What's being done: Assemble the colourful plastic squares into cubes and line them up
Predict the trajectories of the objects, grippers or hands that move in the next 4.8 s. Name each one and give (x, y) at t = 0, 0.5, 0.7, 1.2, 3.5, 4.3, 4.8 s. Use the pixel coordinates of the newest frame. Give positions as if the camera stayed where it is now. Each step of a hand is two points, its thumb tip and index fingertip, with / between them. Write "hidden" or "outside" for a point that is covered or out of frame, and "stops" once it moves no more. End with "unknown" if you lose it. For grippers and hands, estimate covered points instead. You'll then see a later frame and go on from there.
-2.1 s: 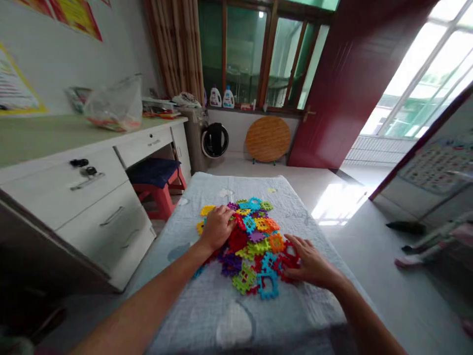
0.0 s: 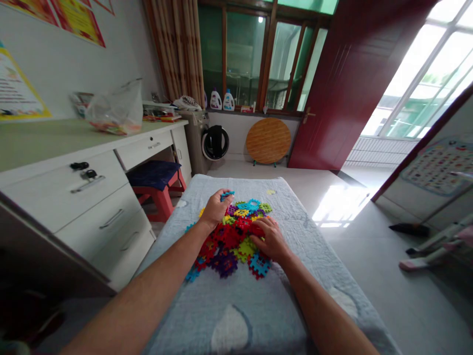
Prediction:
red plastic square: hidden hidden hidden hidden hidden (244, 237) (291, 212)
left hand: (235, 196)/(233, 194) (217, 214)/(219, 207) (214, 241)/(210, 222) (214, 241)/(211, 224) (205, 237)/(204, 224) (201, 236)/(200, 226) (201, 237)/(200, 227)
right hand: (251, 236)/(249, 225) (271, 220)/(268, 217) (277, 223)/(275, 218) (288, 226)/(281, 222) (223, 205)/(227, 208) (243, 246)/(241, 230) (290, 215)/(286, 218)

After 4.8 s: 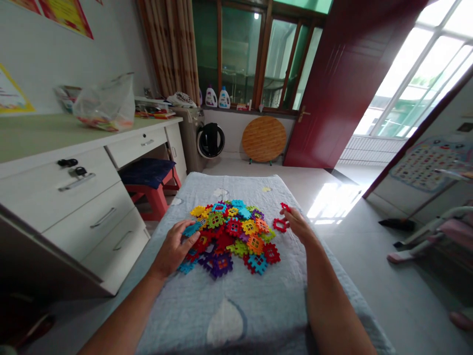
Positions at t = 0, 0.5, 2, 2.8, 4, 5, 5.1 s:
red plastic square: (280, 225) (280, 225) (282, 215) (282, 201) (283, 196) stops
red plastic square: (285, 208) (281, 217) (282, 214) (282, 201) (283, 196) stops
right hand: (285, 211)/(281, 214) (282, 216)/(277, 215) (280, 223)/(280, 212) (282, 209)/(280, 199) (286, 205)/(281, 196) (279, 199)/(282, 193) (280, 198)/(282, 190)

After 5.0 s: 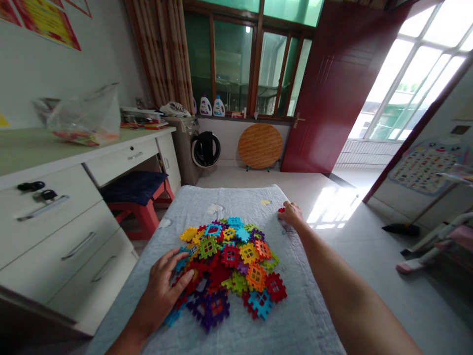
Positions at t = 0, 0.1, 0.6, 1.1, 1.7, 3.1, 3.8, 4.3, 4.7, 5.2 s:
pile of colourful plastic squares: (226, 266) (226, 266) (225, 266) (220, 271) (220, 280) (218, 276) stops
red plastic square: (276, 287) (276, 287) (276, 287) (276, 287) (276, 287) (276, 287) (291, 274) (295, 262) (294, 259) (282, 236)
left hand: (189, 272)/(187, 256) (187, 270)/(185, 254) (202, 225)/(202, 224) (213, 234)/(211, 226) (198, 250)/(195, 228) (182, 249)/(184, 241) stops
right hand: (280, 213)/(283, 207) (280, 212)/(283, 204) (250, 227)/(248, 222) unknown

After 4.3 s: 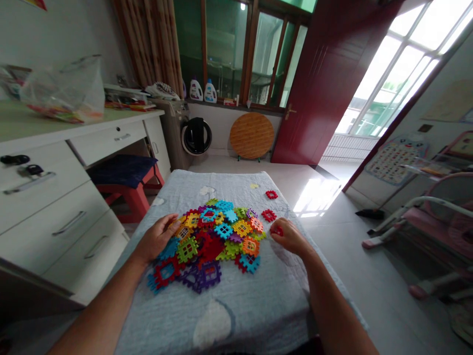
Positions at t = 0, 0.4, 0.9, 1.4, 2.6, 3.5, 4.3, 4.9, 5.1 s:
red plastic square: (268, 215) (268, 215) (267, 213) (267, 212) (270, 190) stops
red plastic square: (276, 230) (276, 229) (267, 211) (266, 211) (269, 189) stops
light blue plastic square: hidden hidden hidden (230, 216) (230, 216) (245, 196) (251, 200) stops
left hand: (180, 221)/(179, 216) (179, 222)/(179, 216) (180, 221)/(179, 216) (181, 222)/(180, 216) (181, 224)/(180, 217) (182, 223)/(180, 216) (186, 226)/(187, 218) stops
right hand: (274, 234)/(274, 233) (273, 234)/(277, 229) (265, 213)/(272, 211) (265, 215)/(272, 214) (267, 193)/(274, 191) (241, 204)/(242, 191) (240, 210)/(239, 214) (223, 208)/(225, 201) (226, 213)/(221, 207)

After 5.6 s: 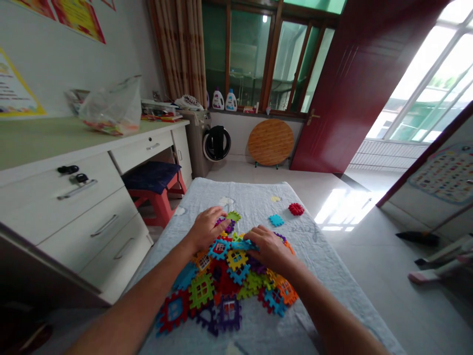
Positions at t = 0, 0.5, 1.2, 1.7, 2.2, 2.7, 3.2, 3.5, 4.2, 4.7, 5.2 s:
light blue plastic square: (276, 220) (276, 220) (276, 220) (275, 220) (276, 219) (282, 209) stops
light blue plastic square: (242, 245) (265, 227) (284, 225) (275, 218) (276, 218) (282, 208) stops
left hand: (229, 220)/(228, 218) (244, 233)/(240, 228) (205, 225)/(203, 222) (195, 232)/(196, 230) (196, 233)/(197, 230) stops
right hand: (250, 250)/(243, 243) (265, 235)/(262, 227) (281, 229)/(285, 219) (274, 224)/(278, 217) (275, 224)/(280, 217) (281, 212)/(287, 206) (284, 205)/(285, 198) (284, 221)/(275, 206) (289, 213)/(280, 200) (297, 218)/(289, 206) (298, 217)/(292, 207)

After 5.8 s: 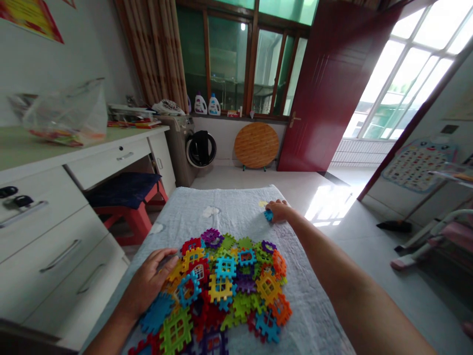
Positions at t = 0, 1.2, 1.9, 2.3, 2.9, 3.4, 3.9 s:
light blue plastic square: (246, 257) (246, 257) (246, 257) (246, 257) (246, 257) (248, 256) (234, 259)
left hand: (176, 258)/(177, 252) (177, 258)/(177, 252) (176, 258)/(177, 252) (177, 258)/(178, 252) (179, 259)/(180, 253) (186, 265)/(187, 255) (184, 266)/(186, 255)
right hand: (274, 222)/(266, 213) (281, 211)/(273, 197) (288, 222)/(280, 211) (277, 219)/(266, 208) (271, 221)/(262, 207) (245, 265)/(238, 252) (229, 274)/(225, 251)

